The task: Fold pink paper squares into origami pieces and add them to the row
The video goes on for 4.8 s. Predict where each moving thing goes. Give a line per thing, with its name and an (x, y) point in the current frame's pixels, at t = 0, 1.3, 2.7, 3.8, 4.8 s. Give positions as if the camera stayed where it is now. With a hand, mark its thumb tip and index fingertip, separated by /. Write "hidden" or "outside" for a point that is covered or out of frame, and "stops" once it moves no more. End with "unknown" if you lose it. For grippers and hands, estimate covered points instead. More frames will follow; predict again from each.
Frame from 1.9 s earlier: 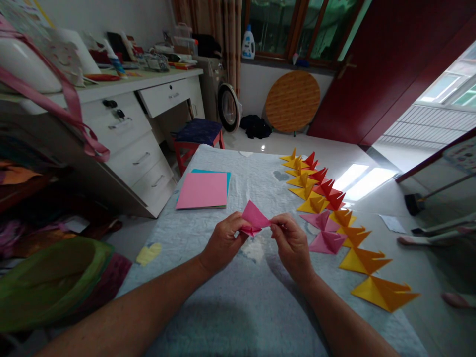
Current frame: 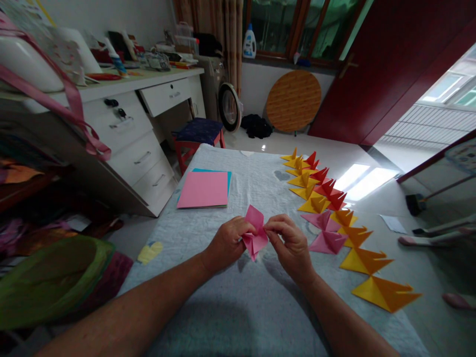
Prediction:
folded pink origami paper: (255, 233) (253, 231) (259, 243) (253, 226) (252, 228)
left hand: (255, 236)/(256, 240) (257, 234)/(254, 237) (260, 247)/(265, 249) (260, 235)/(259, 235) (259, 236)/(257, 239)

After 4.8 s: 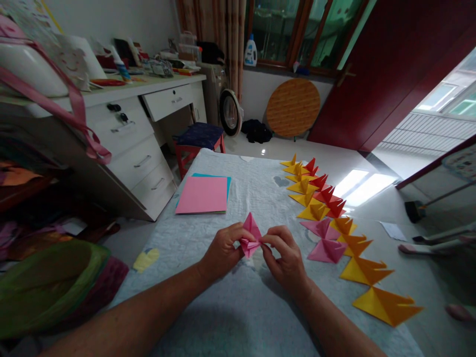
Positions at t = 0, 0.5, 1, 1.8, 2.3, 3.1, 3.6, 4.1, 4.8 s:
folded pink origami paper: (251, 236) (251, 238) (251, 234) (254, 234) (255, 245) (258, 252) (264, 261) (256, 238) (254, 247)
left hand: (258, 244)/(255, 247) (258, 247)/(257, 248) (256, 245)/(253, 244) (263, 251)/(255, 254) (265, 252)/(253, 261) (265, 262)/(255, 266) (267, 260)/(253, 268) (249, 235)/(259, 232) (243, 247)/(253, 245)
right hand: (266, 245)/(258, 242) (265, 244)/(262, 245) (261, 243)/(261, 249) (258, 241)/(261, 251) (260, 240)/(265, 247) (270, 232)/(272, 237) (272, 226)/(276, 238) (266, 240)/(261, 240) (267, 248)/(257, 244)

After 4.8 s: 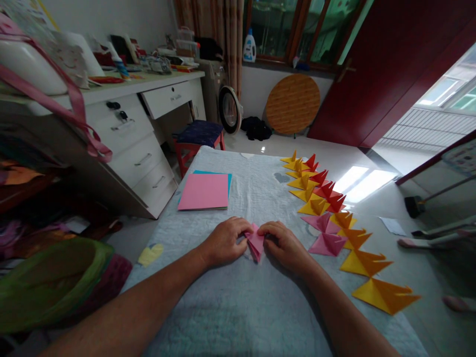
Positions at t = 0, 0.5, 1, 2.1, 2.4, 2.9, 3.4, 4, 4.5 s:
folded pink origami paper: (256, 242) (255, 242) (254, 242) (253, 237) (254, 237) (253, 236) (249, 238) (249, 235) (249, 241)
left hand: (245, 242)/(254, 240) (248, 244)/(257, 236) (249, 241)/(255, 238) (247, 241)/(248, 240) (242, 245)/(244, 246) (241, 236)/(242, 241) (259, 231)/(251, 243) (249, 227)/(245, 214) (245, 233)/(250, 226)
right hand: (269, 242)/(258, 239) (265, 242)/(255, 236) (262, 237)/(257, 239) (261, 244)/(253, 243) (266, 244)/(258, 243) (267, 236)/(261, 238) (260, 242)/(253, 235) (260, 243)/(253, 238) (259, 239)/(254, 244)

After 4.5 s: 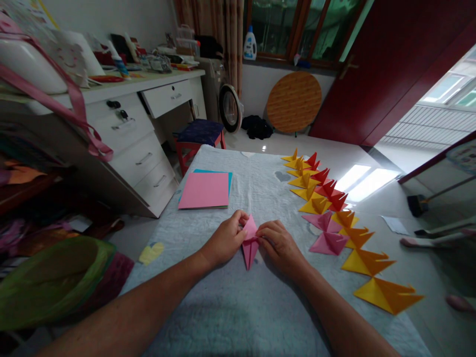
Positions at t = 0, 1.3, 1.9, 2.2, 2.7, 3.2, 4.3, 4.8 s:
left hand: (245, 231)/(250, 225) (241, 231)/(237, 235) (239, 231)/(239, 234) (244, 234)/(246, 239) (245, 248)/(249, 246) (245, 245)/(253, 234) stops
right hand: (259, 237)/(254, 242) (258, 242)/(251, 244) (255, 250)/(245, 237) (254, 251)/(247, 241) (262, 246)/(252, 245) (261, 242)/(250, 232) (261, 236)/(248, 226) (260, 233)/(247, 222)

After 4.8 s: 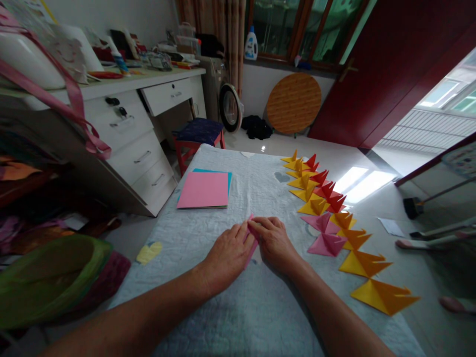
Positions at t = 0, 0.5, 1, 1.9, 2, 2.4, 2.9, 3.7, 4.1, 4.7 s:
right hand: (259, 234)/(246, 223) (257, 235)/(245, 221) (257, 234)/(246, 221) (268, 233)/(254, 220) (265, 234)/(251, 223) (256, 235)/(245, 226) (253, 233)/(245, 225) (264, 225)/(254, 218) (261, 229)/(251, 221) (256, 232)/(250, 223)

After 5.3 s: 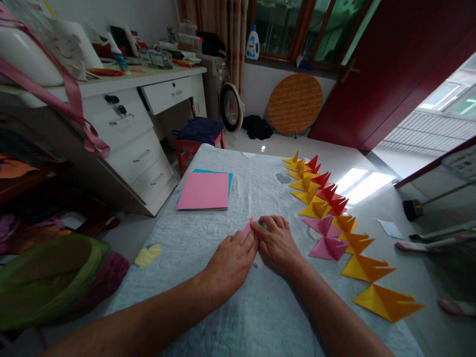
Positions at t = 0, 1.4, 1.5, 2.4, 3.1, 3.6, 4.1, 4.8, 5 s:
folded pink origami paper: (248, 233) (251, 234) (251, 233) (252, 233) (251, 233) (252, 243) (250, 244) (249, 241) (249, 234)
left hand: (247, 254)/(257, 239) (248, 253)/(259, 241) (247, 253)/(259, 241) (247, 253)/(259, 242) (247, 253)/(258, 242) (241, 243)/(250, 247) (246, 231)/(243, 231) (248, 227)/(249, 218) (249, 226)/(247, 216)
right hand: (258, 237)/(250, 227) (258, 235)/(249, 224) (258, 235)/(249, 223) (260, 233)/(250, 221) (255, 237)/(243, 229) (264, 228)/(257, 213) (265, 248)/(256, 236) (265, 241)/(258, 226) (268, 244)/(263, 223)

